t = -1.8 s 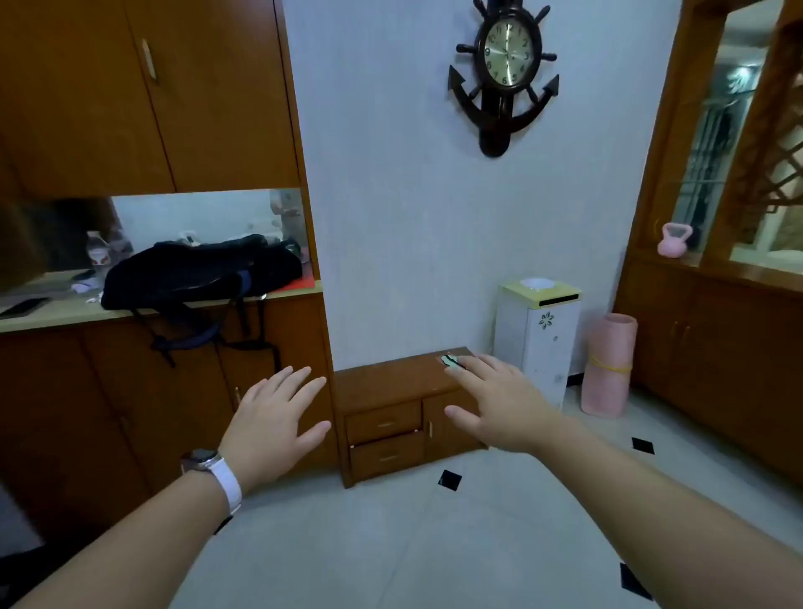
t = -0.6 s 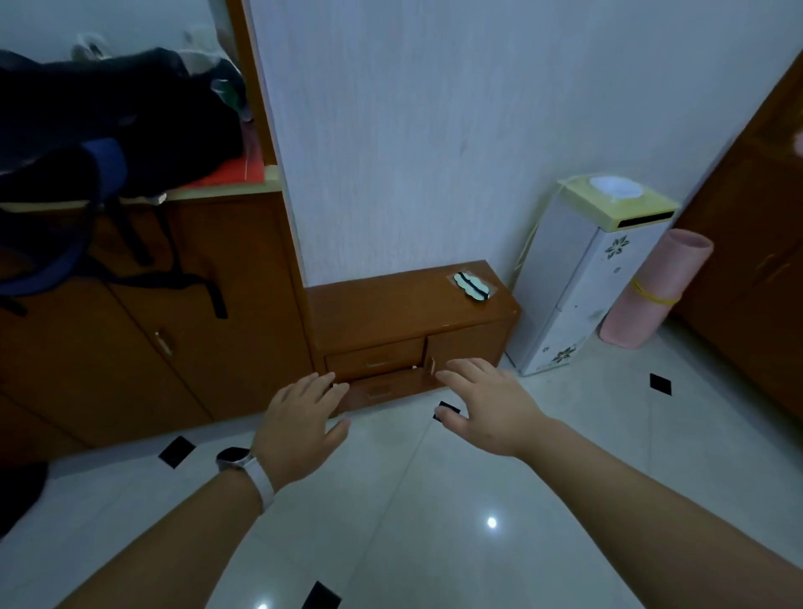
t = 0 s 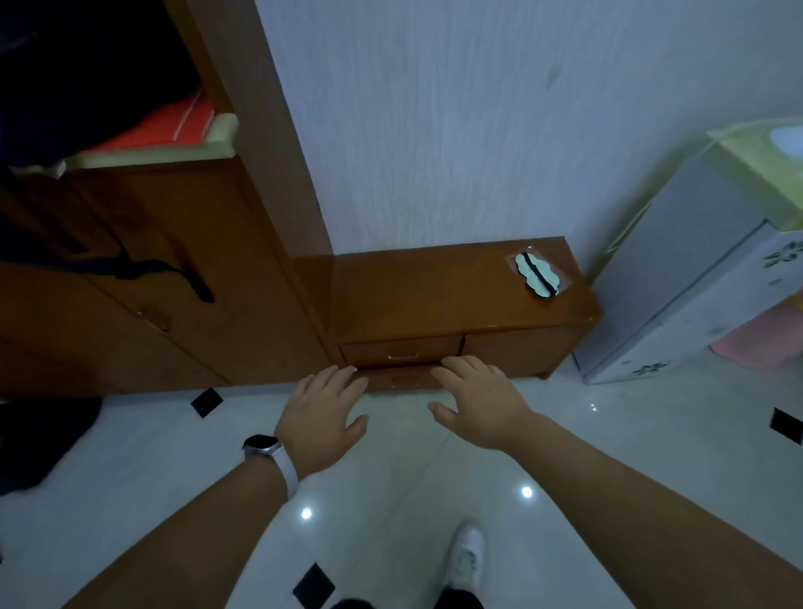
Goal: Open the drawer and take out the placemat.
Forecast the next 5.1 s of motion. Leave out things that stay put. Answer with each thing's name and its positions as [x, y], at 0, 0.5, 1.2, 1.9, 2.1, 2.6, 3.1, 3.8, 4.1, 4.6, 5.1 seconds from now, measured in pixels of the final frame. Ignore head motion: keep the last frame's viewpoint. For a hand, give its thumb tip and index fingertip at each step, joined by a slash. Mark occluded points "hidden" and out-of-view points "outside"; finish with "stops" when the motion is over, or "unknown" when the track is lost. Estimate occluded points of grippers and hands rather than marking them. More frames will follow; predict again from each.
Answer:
wooden drawer with brass handle: [401, 350] [401, 350] [402, 348] [402, 358] [401, 367] [403, 382] [403, 389] stops
left hand: [362, 420]/[357, 396] [391, 384]/[390, 369] [394, 360]/[395, 354] [398, 380]/[398, 374] [398, 386]/[398, 385] [395, 408]/[397, 409] [401, 412]/[398, 414] [393, 381]/[393, 370] [397, 395]/[400, 386] [382, 383]/[373, 380] [387, 381]/[374, 380]
right hand: [432, 402]/[433, 369] [421, 380]/[424, 367] [414, 360]/[411, 354] [410, 381]/[411, 374] [412, 390]/[411, 383] [418, 404]/[415, 402] [418, 410]/[419, 414] [412, 377]/[416, 366] [414, 385]/[420, 374] [415, 384]/[429, 378] [423, 382]/[431, 384]

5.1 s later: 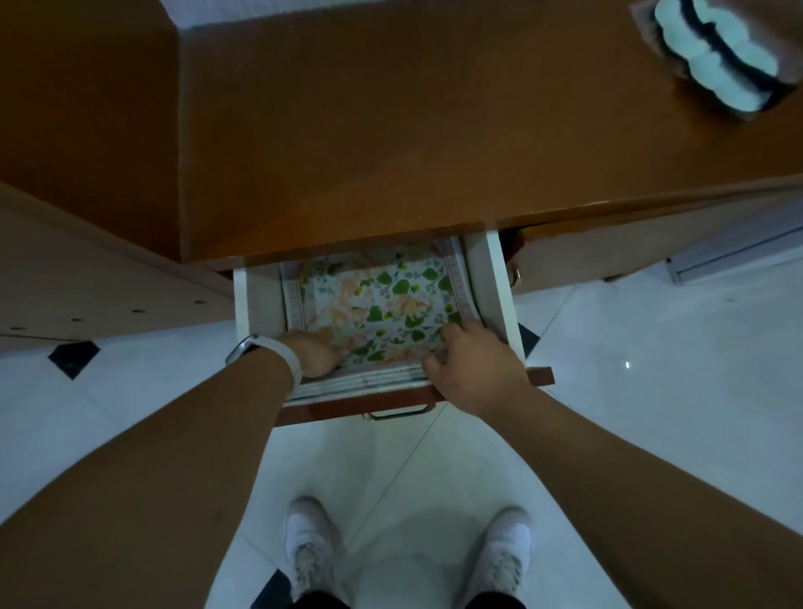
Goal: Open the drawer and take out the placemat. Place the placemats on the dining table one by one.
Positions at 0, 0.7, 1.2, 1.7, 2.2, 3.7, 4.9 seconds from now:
green-leaf and peach-flower placemat: [379, 309] [374, 299] [350, 301] [345, 310] [351, 316] hidden hidden
stack of floral placemats: [376, 379] [364, 374] [355, 379] [354, 396] [359, 410] hidden hidden
left hand: [345, 342]/[321, 334] [319, 331]/[307, 326] [300, 336]/[271, 287] [289, 354]/[264, 303] [277, 365]/[261, 293] unknown
right hand: [427, 348]/[444, 345] [416, 338]/[437, 327] [409, 326]/[451, 310] [404, 323]/[434, 331] [434, 331]/[442, 289] unknown

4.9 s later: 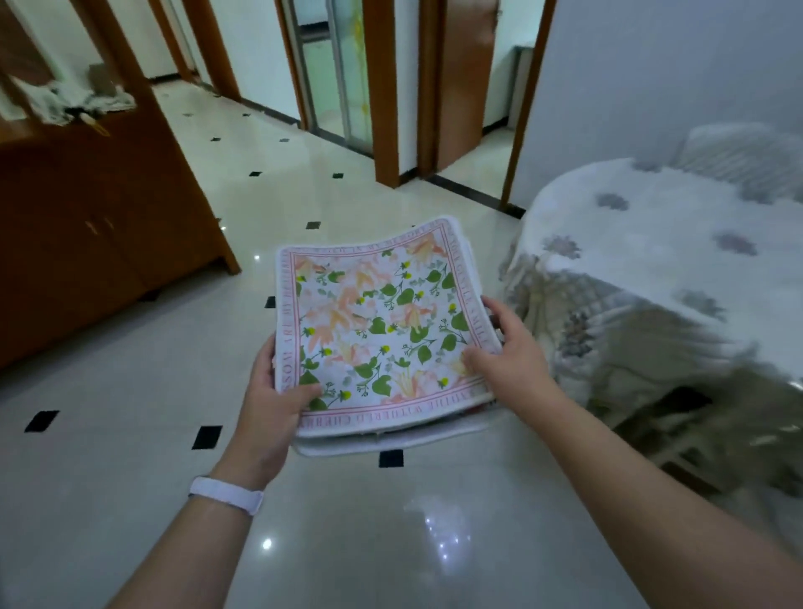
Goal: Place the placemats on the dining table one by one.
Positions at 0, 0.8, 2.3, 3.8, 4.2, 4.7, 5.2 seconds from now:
green-leaf and peach-flower placemat: [380, 329] [586, 236] [793, 227] [792, 236] [748, 225] [664, 232] [632, 259]
stack of floral placemats: [395, 434] [551, 339] [718, 314] [767, 328] stops
left hand: [321, 390]/[296, 334] [522, 253]/[521, 218] [732, 228]/[737, 204] [730, 232]/[733, 223] [679, 228]/[682, 217] [606, 238]/[611, 227] [580, 259]/[584, 252]
right hand: [468, 352]/[477, 300] [650, 270]/[677, 240] outside outside [802, 266]/outside [713, 275]/[717, 269] [678, 300]/[684, 294]

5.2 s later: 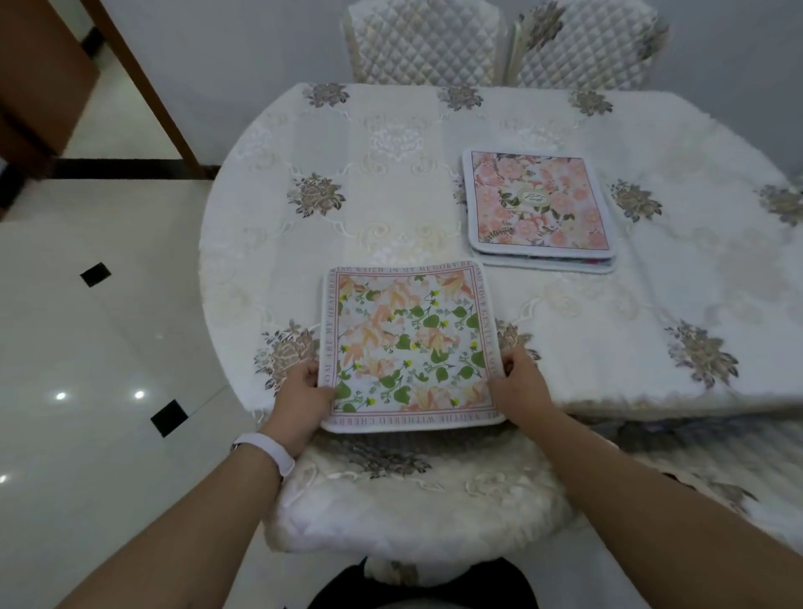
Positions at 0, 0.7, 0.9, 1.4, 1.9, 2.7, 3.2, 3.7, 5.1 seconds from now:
green-leaf and peach-flower placemat: [408, 345] [417, 337] stops
pink floral placemat: [537, 201] [537, 201] [537, 201] [537, 201] [537, 201] [537, 201] [537, 201] [537, 201] [509, 211]
left hand: [338, 393]/[338, 375] [346, 378]/[341, 365] [352, 379]/[347, 365] [409, 371]/[400, 334] [406, 282]/[399, 253] [422, 382]/[408, 352] [405, 358]/[387, 320] [388, 330]/[379, 312] [500, 216]/[471, 209]
right hand: [493, 380]/[495, 368] [501, 365]/[500, 353] [506, 368]/[506, 357] [426, 363]/[430, 326] [414, 284]/[421, 256] [423, 379]/[428, 348] [447, 357]/[453, 320] [470, 319]/[475, 299] [608, 222]/[617, 215]

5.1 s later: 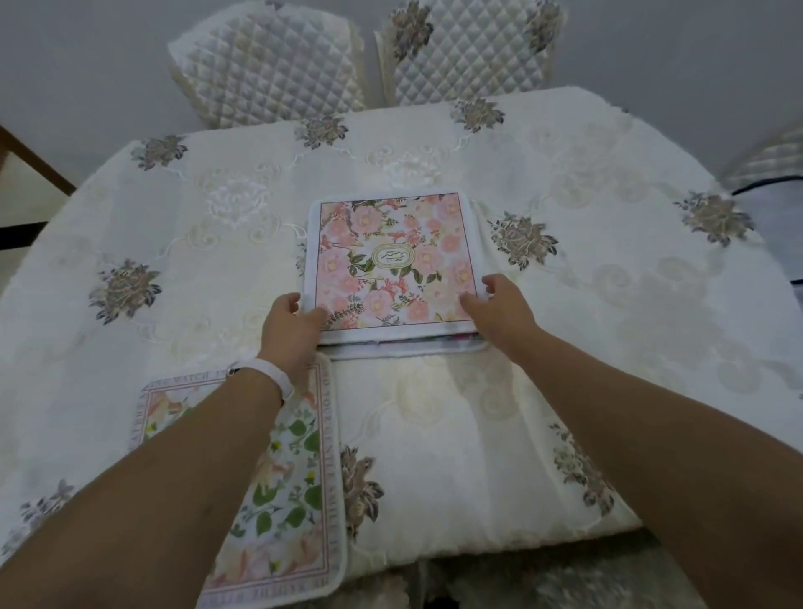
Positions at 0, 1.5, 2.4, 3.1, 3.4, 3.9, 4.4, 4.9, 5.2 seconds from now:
pink floral placemat: [393, 261] [404, 338] [742, 542] outside outside outside [793, 207] [679, 203] [659, 208]
left hand: [323, 305]/[298, 293] [316, 394]/[303, 379] [556, 560]/[538, 524] outside outside outside [734, 276]/[743, 262] [670, 278]/[659, 274] [678, 274]/[664, 275]
right hand: [465, 292]/[485, 275] [500, 347]/[506, 337] outside outside outside outside outside [728, 179]/[719, 171] [707, 210]/[700, 200]

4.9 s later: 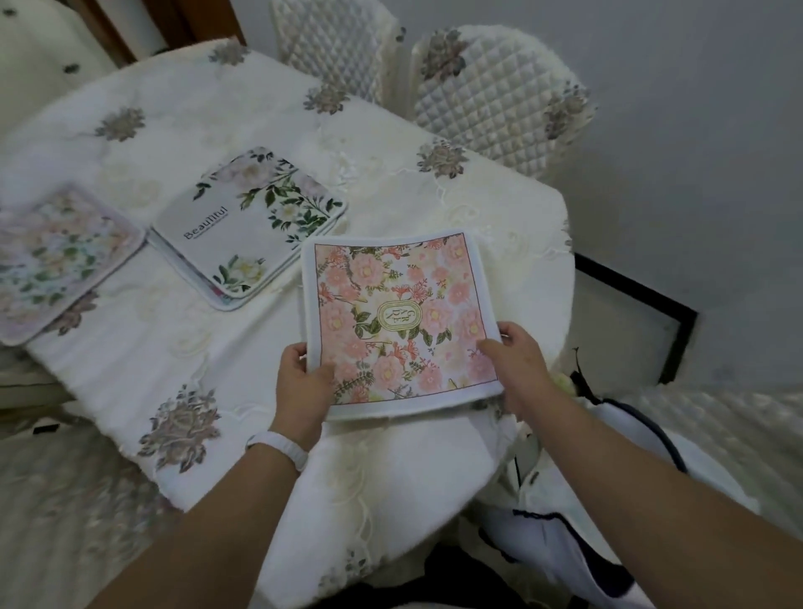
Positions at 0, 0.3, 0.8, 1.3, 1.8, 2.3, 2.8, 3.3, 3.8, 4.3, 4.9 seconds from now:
pink floral placemat: [399, 319] [416, 320] [438, 321] [459, 315] [446, 358] stops
left hand: [328, 362]/[319, 351] [368, 378]/[352, 366] [378, 344]/[367, 331] [383, 322]/[383, 320] [409, 432]/[405, 416] [414, 432]/[404, 420] [436, 387]/[417, 355] [392, 327]/[366, 299] [386, 367]/[350, 337] [502, 439]/[452, 391] [410, 345]/[376, 314]
right hand: [481, 342]/[480, 330] [476, 363]/[482, 352] [491, 372]/[499, 352] [530, 330]/[529, 316] [505, 312]/[499, 295] [510, 316]/[505, 295] [439, 383]/[428, 353] [397, 318]/[390, 286] [458, 313]/[463, 282] [466, 401]/[456, 366] [479, 308]/[473, 278]

